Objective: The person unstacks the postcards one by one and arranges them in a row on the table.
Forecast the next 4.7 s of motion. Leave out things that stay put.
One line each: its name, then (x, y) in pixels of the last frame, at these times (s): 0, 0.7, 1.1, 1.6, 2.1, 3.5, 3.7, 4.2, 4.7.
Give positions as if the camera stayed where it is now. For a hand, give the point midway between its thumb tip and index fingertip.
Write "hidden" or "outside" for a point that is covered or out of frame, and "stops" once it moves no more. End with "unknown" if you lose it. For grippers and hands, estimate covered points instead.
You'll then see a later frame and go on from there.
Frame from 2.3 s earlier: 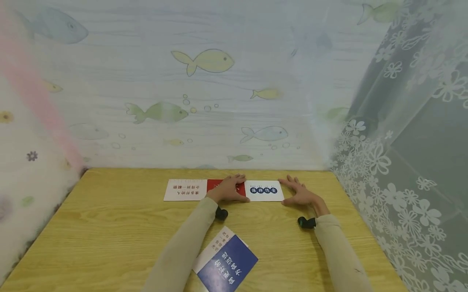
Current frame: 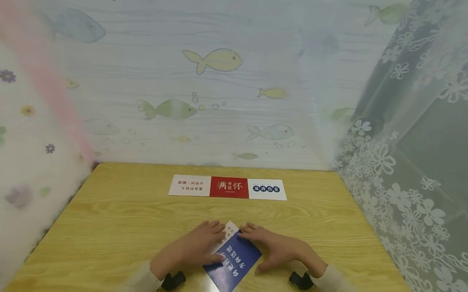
blue postcard with white text: (233, 262) (237, 264) (238, 265) (236, 267) (236, 269) (229, 257) (222, 247) (196, 222) (175, 200)
left hand: (224, 245) (218, 255) (219, 265) (219, 269) (220, 268) (206, 258) (197, 249) (172, 224) (153, 203)
right hand: (245, 251) (247, 257) (252, 260) (256, 264) (255, 267) (250, 254) (244, 246) (217, 221) (193, 198)

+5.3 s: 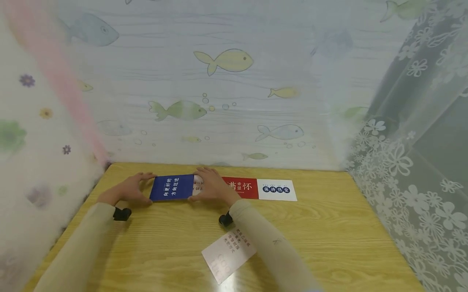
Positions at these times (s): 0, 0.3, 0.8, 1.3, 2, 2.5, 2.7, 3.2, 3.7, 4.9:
blue postcard with white text: (173, 187) (168, 183) (163, 181) (161, 182) (161, 183) stops
pale pink Good Luck postcard: (229, 254) (229, 254) (229, 254) (229, 254) (229, 254) (229, 254) (229, 254) (229, 254) (229, 254) (238, 268)
left hand: (153, 189) (148, 185) (143, 183) (142, 183) (140, 184) (141, 184) (141, 184) (143, 179) (175, 200) (211, 272)
right hand: (189, 185) (184, 182) (178, 183) (177, 184) (177, 184) (178, 183) (177, 183) (178, 178) (204, 189) (252, 255)

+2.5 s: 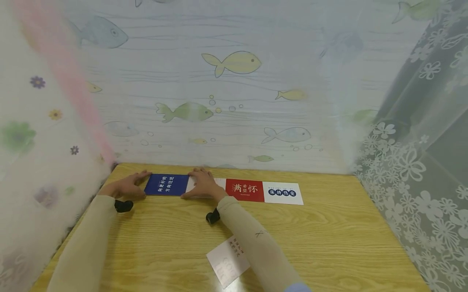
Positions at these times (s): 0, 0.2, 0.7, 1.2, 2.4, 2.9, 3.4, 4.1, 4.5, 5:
pale pink Good Luck postcard: (230, 260) (230, 260) (230, 260) (230, 260) (241, 269) (241, 269) (247, 272) (254, 266) (257, 261) (268, 249)
left hand: (147, 185) (146, 185) (149, 180) (180, 202) (216, 276) (217, 276) (223, 278) (227, 270) (230, 263) (240, 249)
right hand: (183, 185) (182, 185) (183, 180) (210, 192) (258, 259) (259, 260) (262, 265) (270, 259) (276, 256) (288, 245)

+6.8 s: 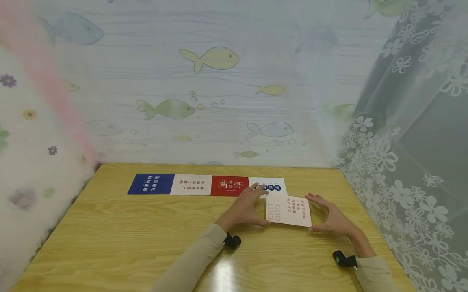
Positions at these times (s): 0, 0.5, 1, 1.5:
pale pink Good Luck postcard: (288, 209) (297, 205) (301, 194) (302, 189)
left hand: (267, 207) (277, 202) (283, 193) (284, 189)
right hand: (305, 213) (311, 206) (316, 195) (314, 189)

